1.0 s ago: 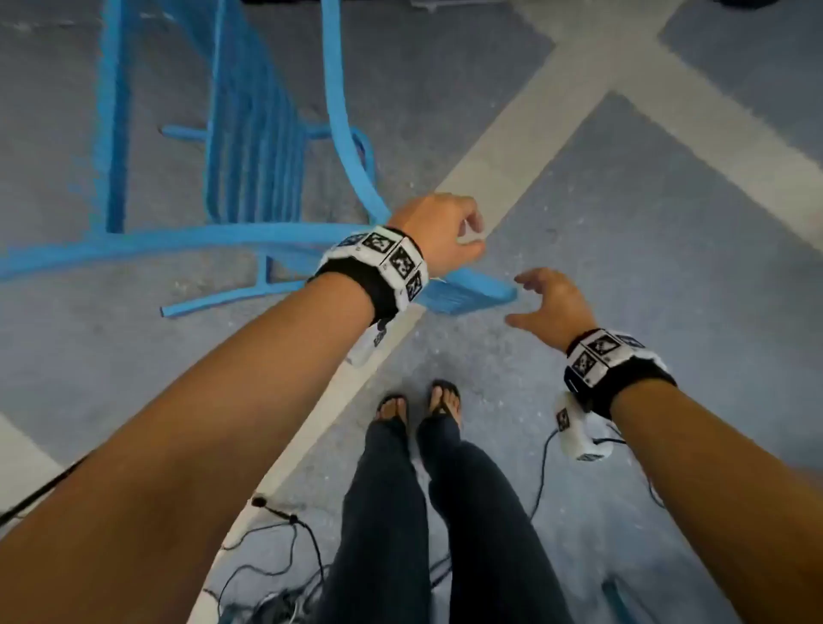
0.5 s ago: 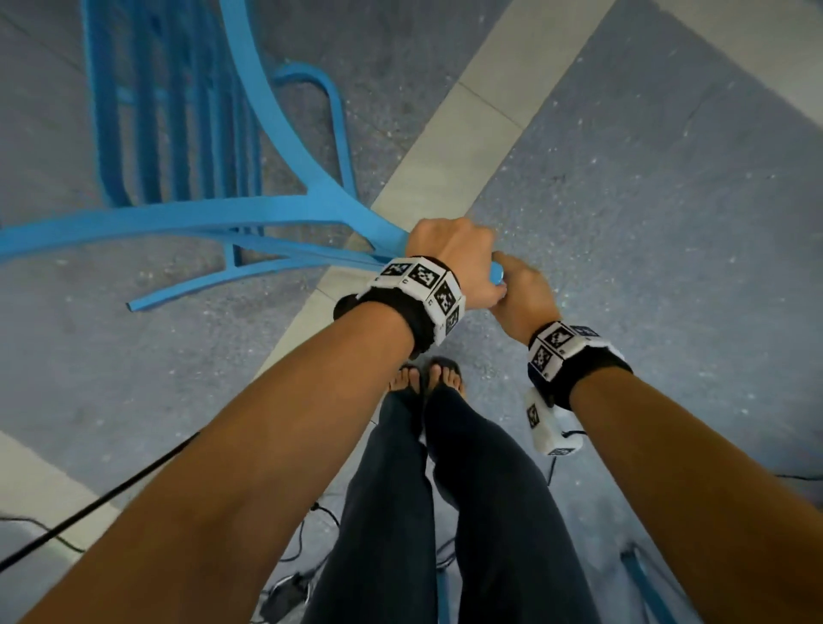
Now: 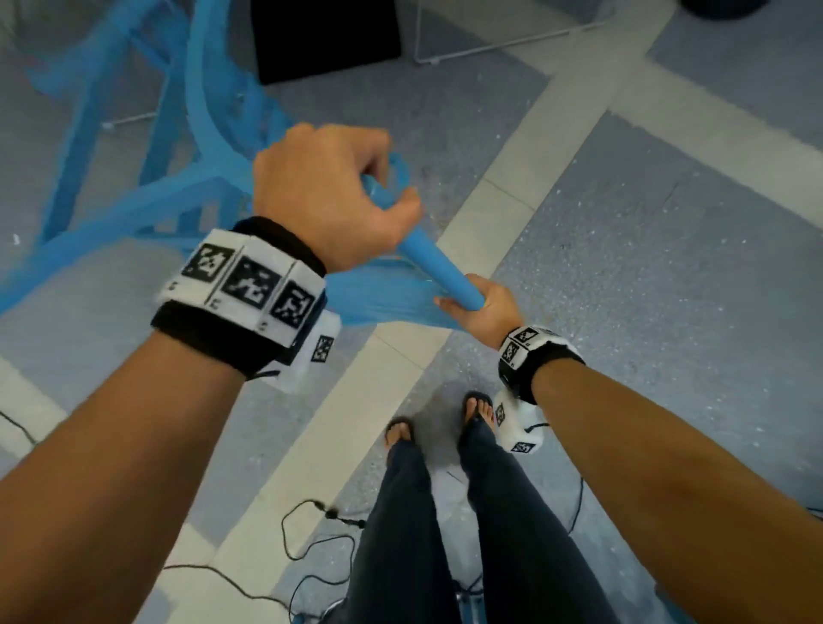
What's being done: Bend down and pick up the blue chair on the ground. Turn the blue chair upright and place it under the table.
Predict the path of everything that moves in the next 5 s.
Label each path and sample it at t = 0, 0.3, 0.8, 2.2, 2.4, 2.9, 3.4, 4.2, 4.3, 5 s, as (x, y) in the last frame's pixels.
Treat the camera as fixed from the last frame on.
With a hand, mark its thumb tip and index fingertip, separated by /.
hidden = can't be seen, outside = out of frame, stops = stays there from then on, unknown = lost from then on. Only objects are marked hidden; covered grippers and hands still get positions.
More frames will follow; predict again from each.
blue slatted chair: (244, 212) (140, 292) (110, 381) (181, 201) (133, 115) outside outside outside outside outside
left hand: (424, 192)/(365, 200) (31, 142)/outside outside (32, 221)/(65, 254) outside/(34, 173) outside/(1, 38) outside outside outside outside
right hand: (434, 303)/(455, 308) (385, 298)/(423, 299) (126, 363)/(242, 332) (281, 181)/(329, 232) (236, 79)/(285, 139) outside outside outside outside outside

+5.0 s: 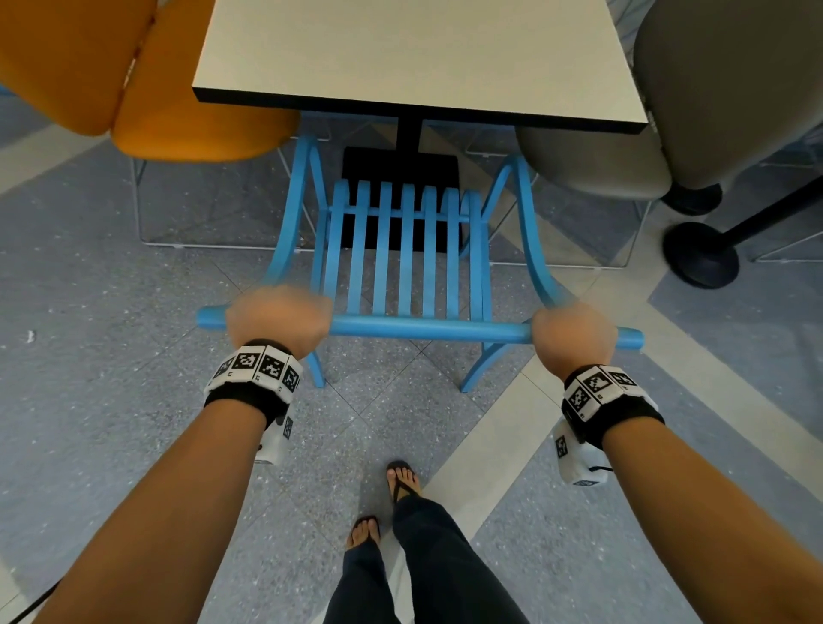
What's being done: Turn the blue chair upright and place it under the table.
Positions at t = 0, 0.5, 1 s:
left hand: (316, 296)/(302, 328) (327, 301)/(317, 329) (327, 298)/(321, 317)

